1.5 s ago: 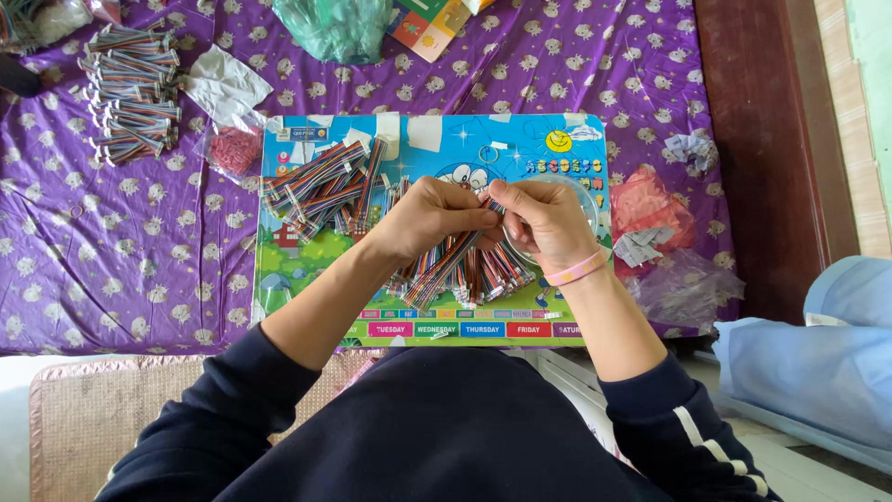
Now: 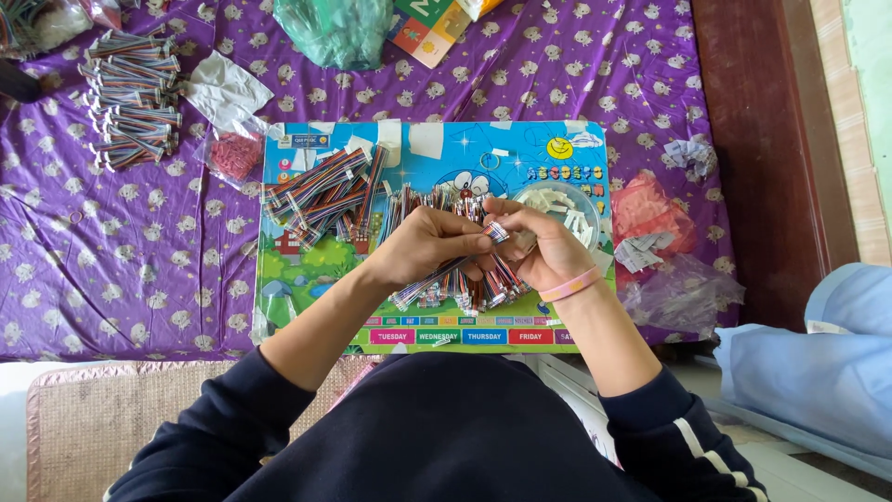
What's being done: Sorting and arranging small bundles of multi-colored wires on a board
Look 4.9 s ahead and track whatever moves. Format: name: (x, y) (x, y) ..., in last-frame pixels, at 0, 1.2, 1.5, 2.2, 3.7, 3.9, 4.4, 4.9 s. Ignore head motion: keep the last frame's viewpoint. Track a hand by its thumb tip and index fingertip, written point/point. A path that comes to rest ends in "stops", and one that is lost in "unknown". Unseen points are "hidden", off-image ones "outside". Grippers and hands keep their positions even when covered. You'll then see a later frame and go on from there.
multi-colored wire bundle: (446, 269) (426, 253) stops
left hand: (493, 246)/(496, 253) (479, 250)/(480, 253) (479, 250)/(480, 253) (476, 250)/(475, 257) (464, 232)/(470, 241) (469, 231)/(473, 240) (467, 229)/(475, 238) (465, 235)/(470, 250)
right hand: (504, 221)/(489, 205) (504, 230)/(493, 224) (502, 232)/(490, 226) (492, 234)/(487, 230) stops

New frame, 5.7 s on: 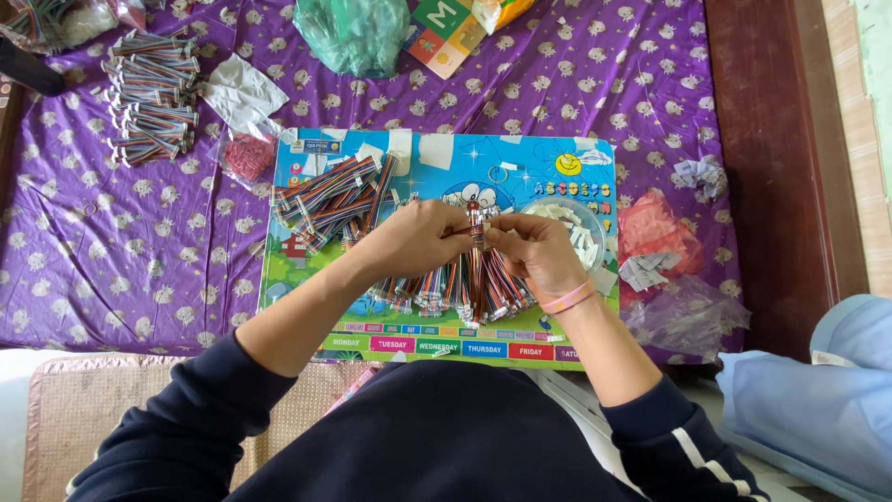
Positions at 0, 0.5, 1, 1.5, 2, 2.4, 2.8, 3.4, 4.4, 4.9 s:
multi-colored wire bundle: (429, 247) (433, 248) (427, 254) (425, 260) (315, 182) (320, 182) (320, 182) (320, 182) hidden hidden
multi-colored wire bundle: hidden hidden hidden hidden hidden (416, 244) (440, 245) (458, 197) (437, 206) (443, 265)
handful of small white connectors: hidden hidden hidden hidden (538, 237) (537, 236) (500, 250) hidden hidden hidden
left hand: (469, 237)/(458, 251) (471, 232)/(465, 256) (468, 227)/(460, 243) (463, 226)/(450, 248) (371, 177)/(363, 170) (450, 279)/(426, 275) (450, 227)/(442, 245) (443, 208)/(473, 233) (425, 162)/(441, 167) (477, 225)/(476, 234)
right hand: (483, 232)/(484, 224) (482, 228)/(481, 221) (484, 227)/(483, 221) (476, 230)/(473, 224) (540, 193)/(522, 198) (528, 203)/(513, 199) (479, 226)/(470, 239) (473, 249)/(476, 265) (470, 263)/(470, 270) (470, 197)/(469, 205)

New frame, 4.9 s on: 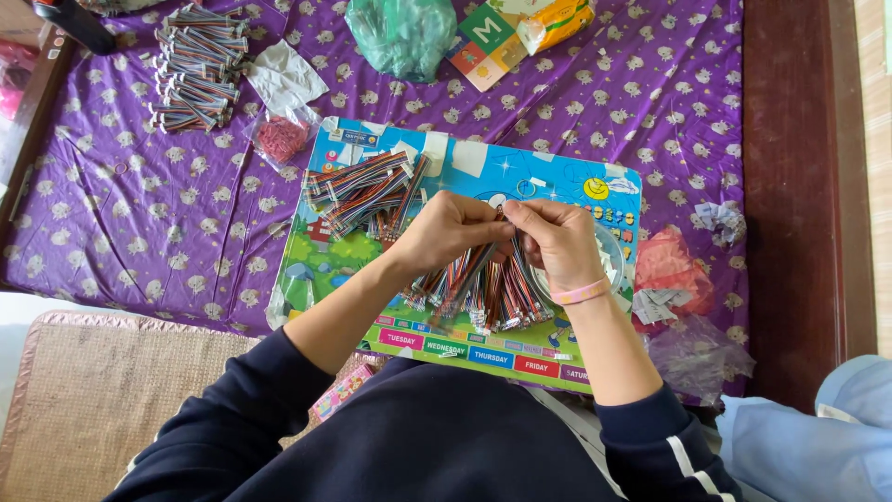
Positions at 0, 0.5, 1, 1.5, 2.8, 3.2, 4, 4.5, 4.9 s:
multi-colored wire bundle: (472, 265) (462, 279) (456, 260) (454, 272) (428, 264) (429, 261) (426, 259) (432, 259) (437, 257)
left hand: (513, 231)/(510, 239) (504, 235)/(502, 243) (490, 219)/(495, 227) (501, 244)/(506, 247) (476, 257)/(482, 262) (477, 259)/(481, 265) (477, 259)/(479, 261) (485, 251)/(489, 256) (490, 254)/(491, 258)
right hand: (508, 204)/(505, 212) (500, 200)/(500, 237) (538, 211)/(517, 209) (516, 225)/(502, 212) (506, 244)/(494, 236) (509, 249)/(496, 237) (499, 246)/(488, 238) (511, 235)/(499, 226) (514, 240)/(503, 230)

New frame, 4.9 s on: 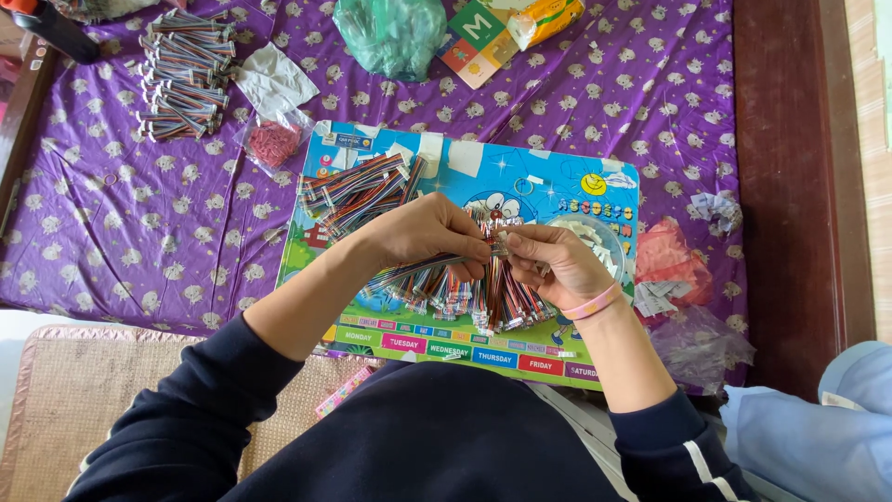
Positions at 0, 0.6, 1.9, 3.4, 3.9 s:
left hand: (490, 256)/(491, 259) (486, 260)/(489, 265) (487, 265)/(488, 273) (481, 227)/(483, 243) (481, 237)/(482, 252)
right hand: (513, 240)/(501, 230) (510, 251)/(498, 241) (500, 254)/(496, 245) (499, 249)/(499, 239) (497, 245)/(498, 237)

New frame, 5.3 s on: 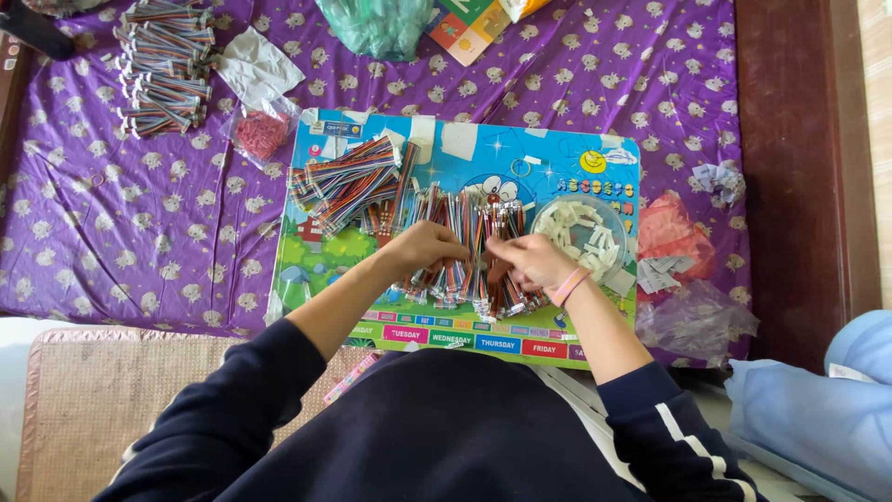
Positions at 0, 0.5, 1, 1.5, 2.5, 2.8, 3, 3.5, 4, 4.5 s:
multi-colored wire bundle: (475, 251) (480, 175) (472, 199) (474, 269) (464, 271) (460, 273) (462, 274) (459, 271) (460, 257) (453, 272)
left hand: (466, 250)/(460, 259) (502, 223)/(504, 238) (460, 135)/(475, 138) (516, 224)/(514, 229) (506, 222)/(501, 230) (512, 229)/(504, 235) (498, 224)/(494, 230) (504, 230)/(497, 236) (506, 214)/(507, 222) (504, 248)/(509, 253)
right hand: (491, 241)/(493, 260) (492, 241)/(493, 246) (493, 256)/(494, 267) (519, 188)/(523, 228) (513, 189)/(531, 230) (530, 188)/(506, 215) (522, 192)/(533, 244) (525, 193)/(530, 245) (509, 186)/(514, 230) (515, 227)/(504, 204)

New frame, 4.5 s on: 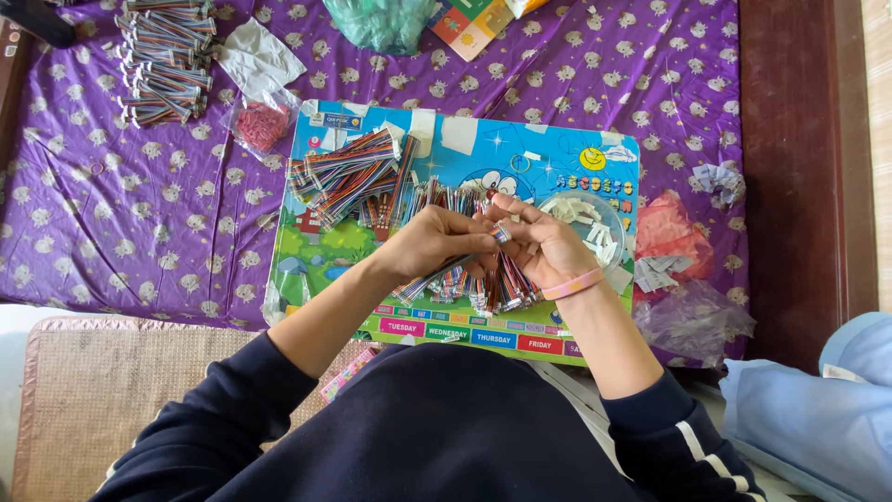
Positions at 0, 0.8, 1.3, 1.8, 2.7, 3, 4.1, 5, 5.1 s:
multi-colored wire bundle: (446, 268) (439, 277) (429, 255) (435, 247) (434, 249) (434, 249) (434, 253) (444, 240) (446, 237)
left hand: (496, 244)/(502, 249) (487, 266)/(494, 271) (479, 253)/(481, 258) (483, 251)/(485, 254) (484, 251)/(488, 255) (484, 255)/(488, 259) (485, 249)/(485, 255) (492, 241)/(494, 255) (488, 230)/(485, 245)
right hand: (508, 223)/(498, 200) (502, 236)/(495, 225) (502, 244)/(492, 237) (511, 240)/(498, 226) (513, 241)/(500, 231) (509, 243)/(501, 231) (495, 242)/(495, 231) (506, 235)/(504, 226) (504, 227)/(504, 219)

